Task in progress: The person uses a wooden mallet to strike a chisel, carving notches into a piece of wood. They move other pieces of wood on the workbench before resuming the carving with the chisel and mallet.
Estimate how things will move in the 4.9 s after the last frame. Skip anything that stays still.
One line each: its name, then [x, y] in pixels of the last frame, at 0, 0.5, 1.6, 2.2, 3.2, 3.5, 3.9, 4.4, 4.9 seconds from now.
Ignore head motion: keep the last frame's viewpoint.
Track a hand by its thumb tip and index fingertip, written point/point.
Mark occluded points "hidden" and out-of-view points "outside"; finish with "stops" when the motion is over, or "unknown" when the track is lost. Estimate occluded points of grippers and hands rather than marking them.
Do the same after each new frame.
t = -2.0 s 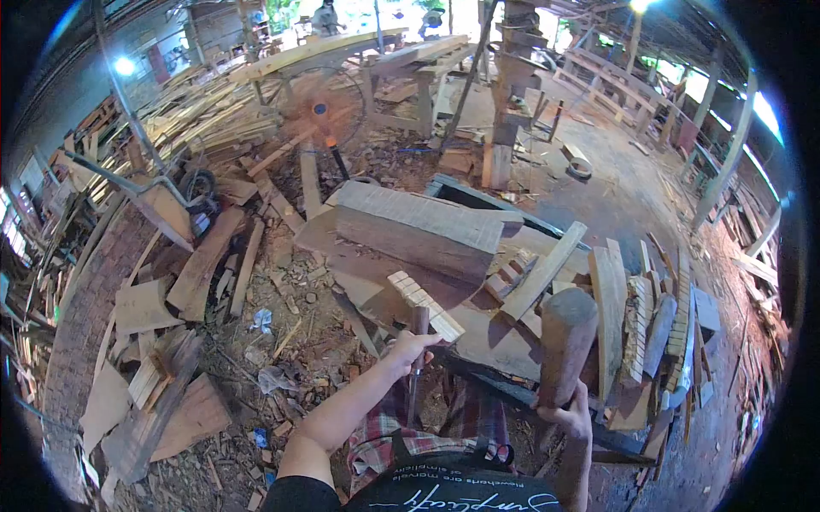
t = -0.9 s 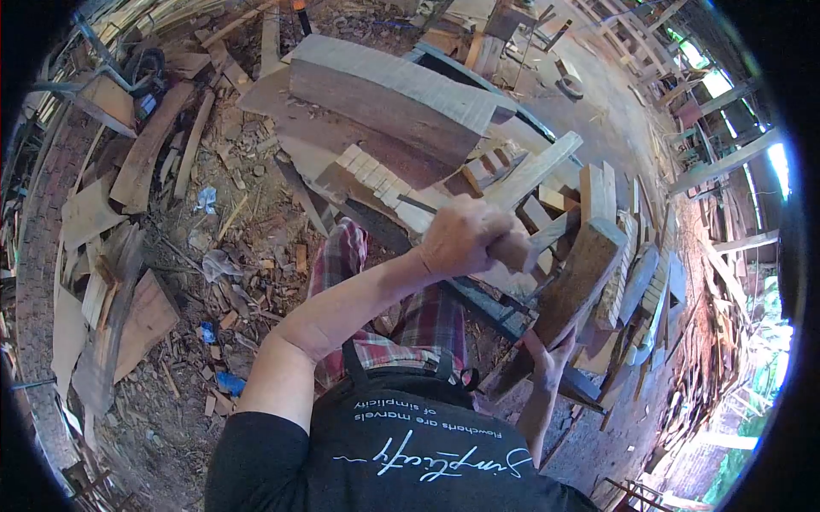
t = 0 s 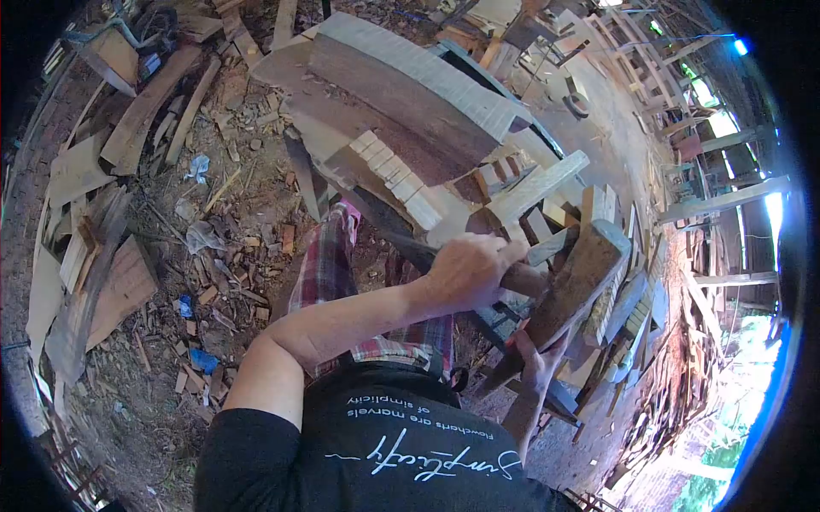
wooden-handled chisel: [480, 266] [393, 219] [359, 220] [387, 243] [495, 245] [494, 237] [485, 223] [463, 221] [415, 215]
long club-shaped wooden mallet: [557, 310] [552, 310] [534, 300] [533, 314] [554, 311] [569, 301] [593, 309] [629, 339] [534, 308]
short pale notched wood piece: [396, 180] [396, 180] [414, 177] [425, 182] [424, 185] [424, 185] [424, 185] [424, 185] [430, 177]
left hand: [509, 279]/[511, 254] [439, 233]/[436, 205] [405, 250]/[425, 205] [432, 253]/[440, 213] [521, 261]/[525, 244] [515, 258]/[525, 235] [504, 248]/[516, 219] [487, 240]/[494, 219] [448, 218]/[443, 195]
right hand: [518, 333]/[551, 304] [515, 337]/[548, 306] [501, 331]/[531, 295] [501, 342]/[527, 318] [519, 339]/[548, 313] [527, 333]/[565, 307] [540, 337]/[584, 305] [552, 349]/[600, 314] [508, 330]/[537, 311]

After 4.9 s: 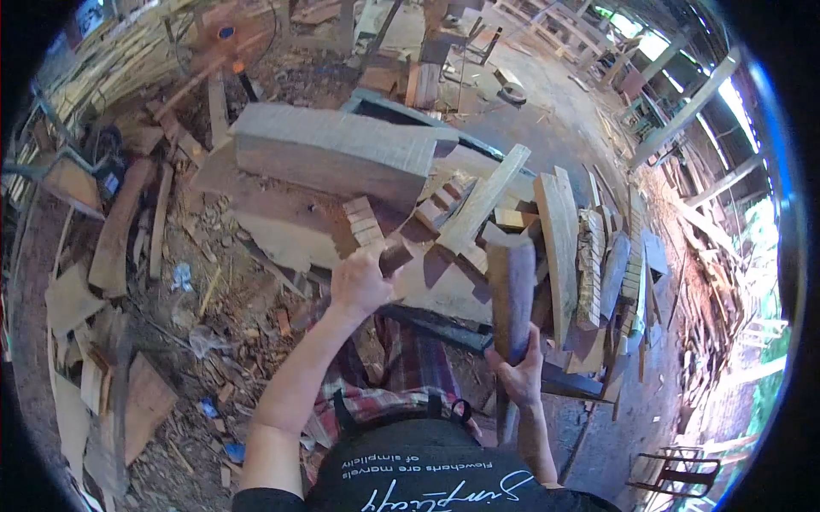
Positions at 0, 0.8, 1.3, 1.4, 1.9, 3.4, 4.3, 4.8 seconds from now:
wooden-handled chisel: [365, 278] [362, 287] [360, 294] [355, 298] [344, 299] [331, 225] [368, 249] [320, 229]
long club-shaped wooden mallet: [510, 323] [490, 330] [486, 326] [486, 328] [484, 326] [485, 325] [485, 331] [473, 264]
left hand: [397, 269]/[385, 250] [407, 274]/[378, 247] [391, 326]/[395, 281] [379, 323]/[396, 281] [368, 296]/[397, 276] [367, 211]/[355, 209] [408, 229]/[385, 229] [344, 191]/[334, 208]
right hand: [490, 353]/[515, 323] [476, 355]/[500, 326] [473, 356]/[494, 323] [473, 354]/[494, 322] [475, 355]/[493, 321] [476, 350]/[491, 317] [472, 348]/[490, 316] [453, 304]/[486, 262]

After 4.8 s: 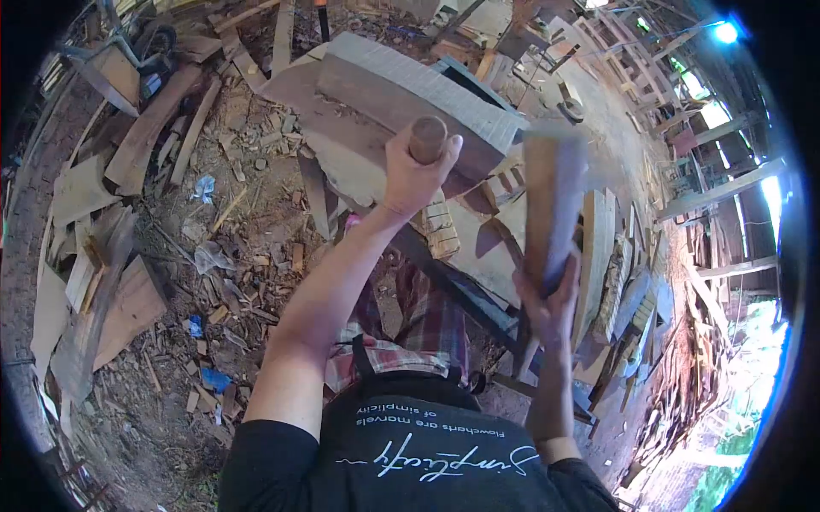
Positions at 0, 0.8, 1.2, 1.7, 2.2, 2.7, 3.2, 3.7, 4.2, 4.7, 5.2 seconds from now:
wooden-handled chisel: [420, 164] [428, 170] [445, 192] [455, 209] [447, 202] [434, 198] [426, 191] [444, 192] [460, 192] [463, 197] [464, 198]
long club-shaped wooden mallet: [545, 243] [528, 278] [507, 291] [472, 297] [449, 268] [426, 263] [449, 241] [569, 247] [556, 264] [530, 273] [644, 307]
left hand: [457, 137]/[442, 149] [460, 149]/[449, 155] [485, 181]/[472, 182] [491, 215]/[480, 201] [486, 207]/[478, 189] [468, 206]/[455, 184] [461, 189]/[447, 177] [472, 187]/[459, 178] [487, 197]/[480, 182] [489, 199]/[482, 187] [490, 198]/[484, 188]
right hand: [519, 273]/[553, 246] [496, 286]/[521, 248] [483, 297]/[504, 270] [453, 289]/[474, 257] [447, 262]/[466, 233] [429, 256]/[444, 223] [457, 244]/[477, 205] [550, 284]/[584, 224] [533, 287]/[559, 262] [513, 287]/[543, 255] [586, 300]/[611, 269]

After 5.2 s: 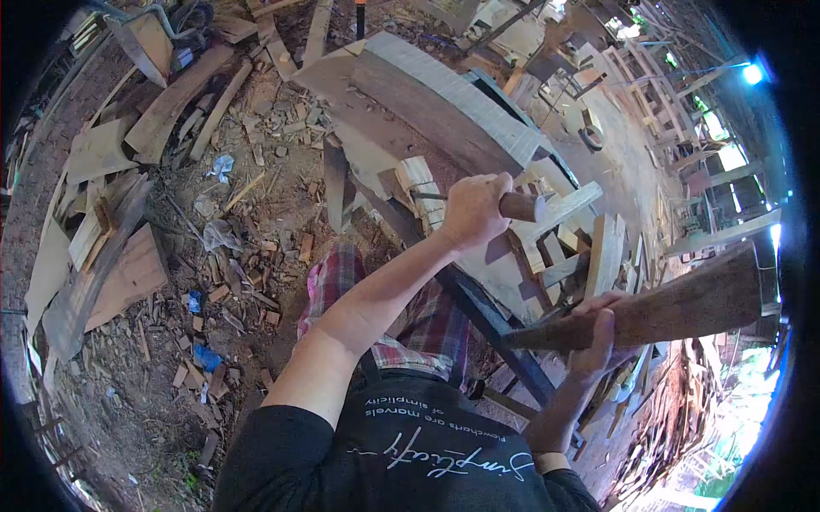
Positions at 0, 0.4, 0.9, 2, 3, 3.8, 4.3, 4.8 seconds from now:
wooden-handled chisel: [482, 202] [482, 207] [483, 210] [398, 152] [187, 383] [221, 374] [233, 371] [243, 384]
long club-shaped wooden mallet: [647, 315] [627, 296] [634, 301] [515, 303] [497, 256] stops
short pale notched wood piece: [427, 200] [427, 200] [427, 200] [427, 200] [427, 200] [427, 200] [427, 198] [391, 170]
left hand: [507, 205]/[502, 194] [505, 209]/[503, 199] [505, 214]/[503, 203] [434, 148]/[422, 153] [115, 484]/[115, 472] [100, 445]/[108, 438] [107, 421]/[118, 418] [101, 415]/[116, 414]
right hand: [591, 311]/[617, 284] [574, 313]/[599, 288] [577, 309]/[607, 283] [497, 316]/[519, 301] [380, 241]/[402, 205] [377, 236]/[381, 217] [421, 233]/[448, 205] [399, 212]/[417, 175]

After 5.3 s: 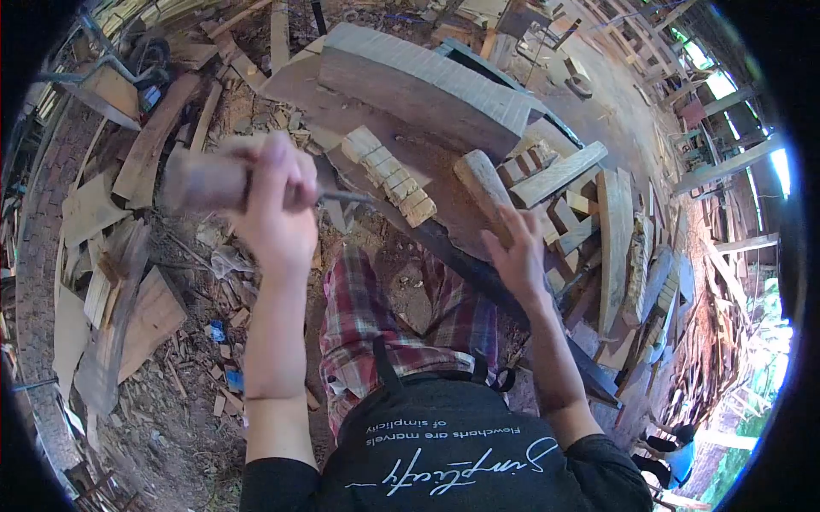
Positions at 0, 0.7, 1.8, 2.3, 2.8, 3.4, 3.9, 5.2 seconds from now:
wooden-handled chisel: [269, 188] [331, 153] [400, 143] [421, 148] [425, 141] [439, 148] [430, 142] [359, 131]
long club-shaped wooden mallet: [512, 233] [515, 237] [651, 131] [681, 168] [591, 174] [601, 190] [640, 180] [559, 210]
left hand: [277, 147]/[264, 162] [355, 114]/[344, 133] [426, 124]/[410, 121] [453, 130]/[436, 131] [455, 125]/[438, 126] [469, 135]/[454, 130] [458, 122]/[445, 123] [393, 98]/[378, 100]
right hand: [486, 236]/[501, 204] [506, 251]/[530, 227] [590, 153]/[630, 104] [619, 179]/[630, 148] [569, 182]/[591, 160] [574, 192]/[590, 145] [614, 177]/[612, 164] [538, 223]/[559, 181]

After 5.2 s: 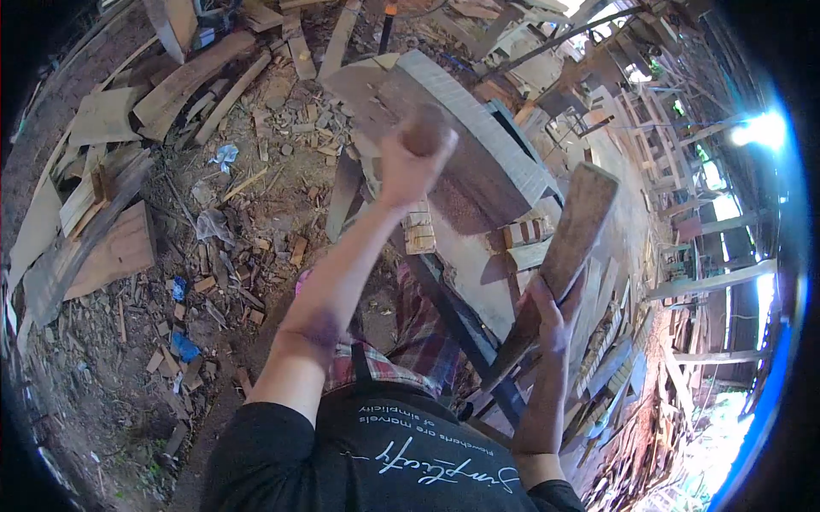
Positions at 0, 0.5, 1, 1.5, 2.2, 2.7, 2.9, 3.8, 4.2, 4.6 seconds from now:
wooden-handled chisel: [415, 154] [371, 143] [426, 149] [452, 161] [456, 168] [472, 205] [451, 195] [354, 188] [315, 192] [226, 239]
long club-shaped wooden mallet: [553, 275] [534, 266] [535, 202] [541, 223] [647, 268] [655, 284] [541, 280] [499, 282] [506, 295] [506, 295]
short pale notched wood piece: [415, 207] [415, 207] [415, 207] [415, 207] [415, 207] [415, 207] [415, 207] [398, 204] [392, 195] [367, 189]
left hand: [456, 138]/[441, 134] [405, 123]/[389, 134] [453, 138]/[445, 130] [478, 154]/[466, 147] [483, 163]/[474, 155] [497, 212]/[496, 199] [479, 207]/[474, 189] [375, 192]/[366, 182] [333, 194]/[315, 193] [252, 230]/[233, 227]
right hand: [535, 280]/[560, 252] [508, 273]/[535, 238] [504, 212]/[540, 170] [528, 224]/[564, 187] [628, 235]/[625, 228] [644, 270]/[650, 255] [524, 280]/[543, 264] [485, 270]/[510, 256] [419, 257]/[436, 231] [554, 335]/[580, 329]

